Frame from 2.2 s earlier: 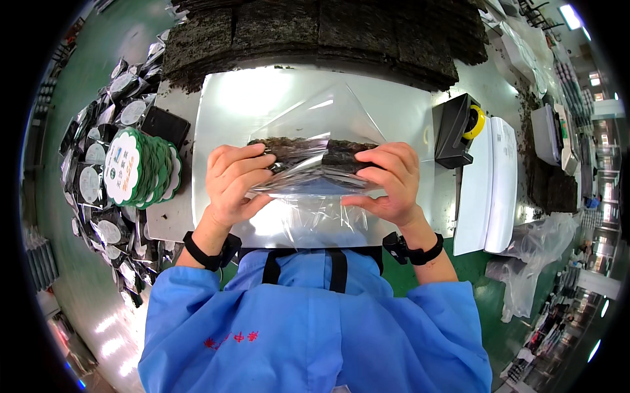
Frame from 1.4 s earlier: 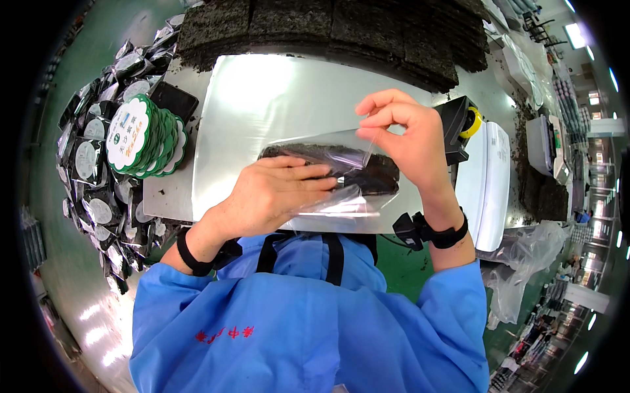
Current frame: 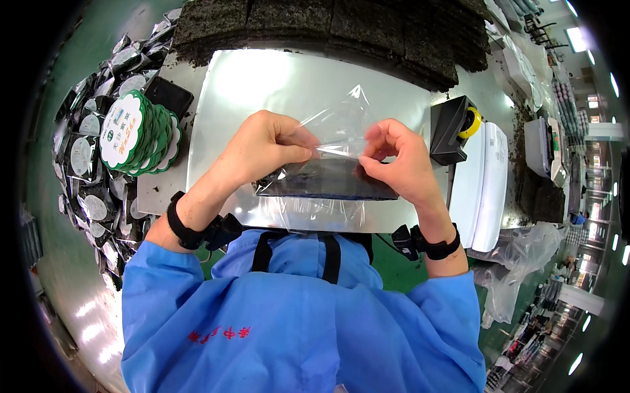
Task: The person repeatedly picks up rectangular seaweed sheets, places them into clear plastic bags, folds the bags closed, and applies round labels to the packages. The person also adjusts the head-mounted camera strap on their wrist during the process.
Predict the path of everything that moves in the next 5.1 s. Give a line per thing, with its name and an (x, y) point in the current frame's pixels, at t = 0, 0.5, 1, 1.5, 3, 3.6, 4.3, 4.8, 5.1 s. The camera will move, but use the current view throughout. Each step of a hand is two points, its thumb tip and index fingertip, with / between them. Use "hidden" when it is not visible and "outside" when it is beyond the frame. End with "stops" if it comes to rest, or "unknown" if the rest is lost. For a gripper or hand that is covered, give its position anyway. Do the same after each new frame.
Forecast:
seaweed pack wrapped in clear plastic: (325, 177) (324, 166) (331, 158) (332, 119) (316, 110) (307, 100) (325, 126) (330, 125) (331, 125)
left hand: (309, 155)/(314, 145) (310, 187)/(345, 165) (308, 170)/(345, 154) (294, 115)/(316, 90) (283, 94)/(280, 63) (276, 119)/(259, 69) (301, 150)/(276, 105) (315, 149)/(328, 137) (320, 148)/(327, 139)
right hand: (365, 161)/(366, 137) (381, 162)/(376, 158) (335, 172)/(355, 139) (463, 149)/(459, 151) (354, 145)/(367, 102) (445, 129)/(437, 82) (363, 142)/(367, 121) (364, 144)/(369, 117) (363, 149)/(361, 123)

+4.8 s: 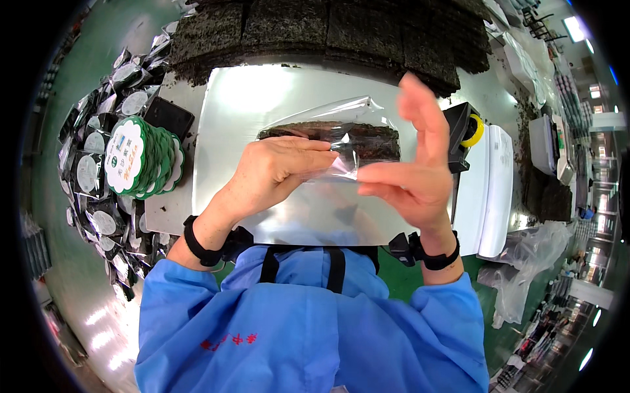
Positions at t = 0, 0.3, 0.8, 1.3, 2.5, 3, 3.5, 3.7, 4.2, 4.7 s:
seaweed pack wrapped in clear plastic: (330, 147) (330, 148) (330, 153) (323, 161) (344, 168) (348, 155) (351, 138) (350, 136) (347, 134) (343, 133)
left hand: (316, 172)/(328, 161) (320, 173)/(326, 163) (318, 151)/(297, 142) (326, 141)/(327, 104) (330, 183)/(362, 162) (326, 165)/(362, 150) (320, 137)/(346, 114) (318, 135)/(343, 112) (322, 133)/(344, 108) (331, 129)/(340, 100)
right hand: (361, 172)/(365, 147) (363, 170)/(361, 145) (361, 154)/(364, 142) (359, 158)/(366, 133) (383, 164)/(379, 158) (351, 170)/(369, 133) (467, 160)/(464, 163) (469, 161)/(464, 162) (403, 168)/(397, 167) (358, 165)/(366, 173)

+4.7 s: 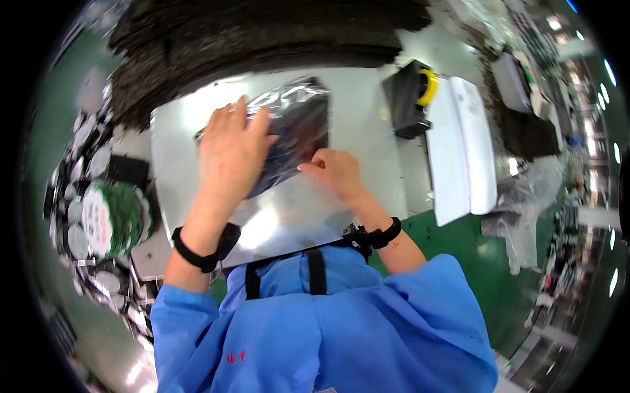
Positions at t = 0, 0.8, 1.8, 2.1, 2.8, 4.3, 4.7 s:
seaweed pack wrapped in clear plastic: (281, 136) (266, 180) (266, 181) (267, 182) (277, 169) (270, 162) hidden
round white printed label: hidden (467, 98) (470, 99) (469, 96) (471, 101) (278, 160) hidden
left hand: (263, 137)/(261, 107) (210, 159)/(213, 154) (206, 161)/(213, 159) (207, 161)/(213, 158) (216, 147)/(227, 144) (246, 177)/(208, 155) (52, 232)/(59, 247)
right hand: (309, 161)/(321, 166) (456, 108)/(458, 102) (459, 104)/(459, 102) (462, 102)/(463, 101) (449, 141)/(453, 124) (322, 164)/(321, 151) (344, 146)/(340, 137)

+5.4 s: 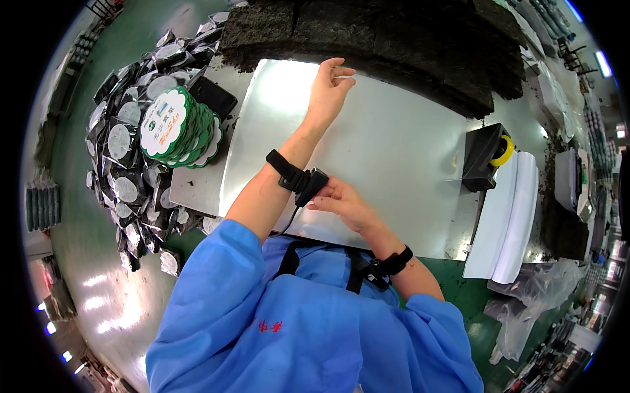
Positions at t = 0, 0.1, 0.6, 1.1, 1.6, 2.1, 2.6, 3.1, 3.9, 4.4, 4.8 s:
left hand: (350, 81)/(343, 62) (346, 83)/(339, 64) (346, 106)/(362, 95) (343, 107)/(353, 95) (344, 104)/(355, 95) (340, 102)/(344, 93) (344, 107)/(345, 97) (340, 117)/(341, 111) (342, 108)/(349, 93) (369, 143)/(376, 129) (416, 214)/(419, 198)
right hand: (313, 199)/(307, 184) (308, 195)/(303, 184) (304, 179)/(302, 184) (306, 179)/(301, 185) (307, 180)/(303, 184) (304, 175)/(301, 183) (314, 161)/(307, 180) (327, 161)/(315, 177) (303, 183)/(299, 184) (422, 119)/(413, 121) (415, 111)/(407, 111)

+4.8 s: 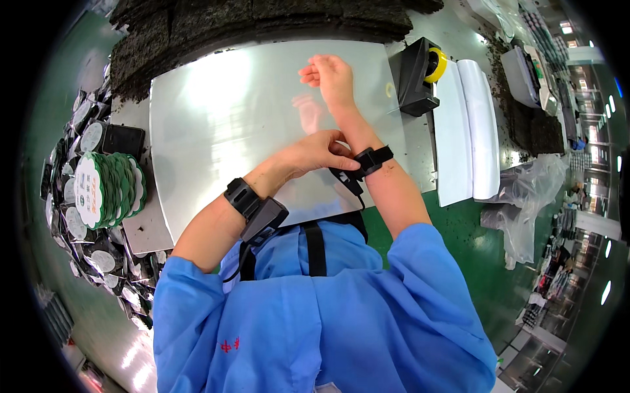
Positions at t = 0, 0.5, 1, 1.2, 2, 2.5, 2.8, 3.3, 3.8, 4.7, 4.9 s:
green and white scalloped label with brown back: (88, 191) (88, 191) (88, 191) (88, 191) (88, 191) (88, 191) (88, 191) (87, 193) (91, 197) (277, 134) (280, 132)
square stack of dark seaweed sheets: hidden hidden hidden hidden hidden hidden hidden hidden (373, 19) (378, 67) (367, 88)
left hand: (355, 165)/(356, 145) (345, 166)/(349, 161) (348, 152)/(350, 145) (340, 142)/(339, 136) (290, 104)/(286, 92) (272, 92)/(267, 86) (281, 86)/(278, 71) (103, 200)/(94, 188) (102, 220)/(100, 209) (272, 107)/(270, 105) (272, 106)/(269, 101)
right hand: (317, 58)/(309, 61) (284, 114)/(287, 112) (292, 102)/(296, 101) (296, 95)/(301, 97) (310, 114)/(313, 112) (242, 182)/(236, 173) (241, 186)/(234, 174) (366, 75)/(370, 67) (400, 15)/(414, 22) (422, 86)/(418, 79) (407, 108)/(403, 99)

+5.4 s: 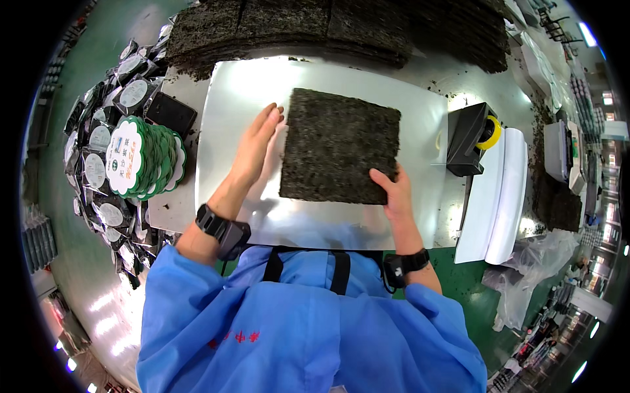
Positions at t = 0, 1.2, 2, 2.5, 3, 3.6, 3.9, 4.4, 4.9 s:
clear plastic wrapping sheet: (323, 155) (323, 155) (326, 158) (372, 156) (328, 151) (327, 150) (317, 150) (320, 153) (310, 150)
left hand: (285, 117)/(280, 103) (334, 166)/(338, 132) (334, 168)/(338, 132) (333, 166)/(338, 132) (314, 148)/(300, 103) (383, 147)/(375, 140) (363, 86)/(332, 84) (395, 119)/(388, 114) (270, 92)/(271, 81)
right hand: (373, 171)/(380, 154) (417, 220)/(433, 216) (422, 227)/(435, 223) (395, 204)/(394, 172) (332, 170)/(330, 137) (311, 179)/(316, 147) (309, 179)/(310, 145) (308, 180)/(311, 149) (306, 179)/(308, 144)

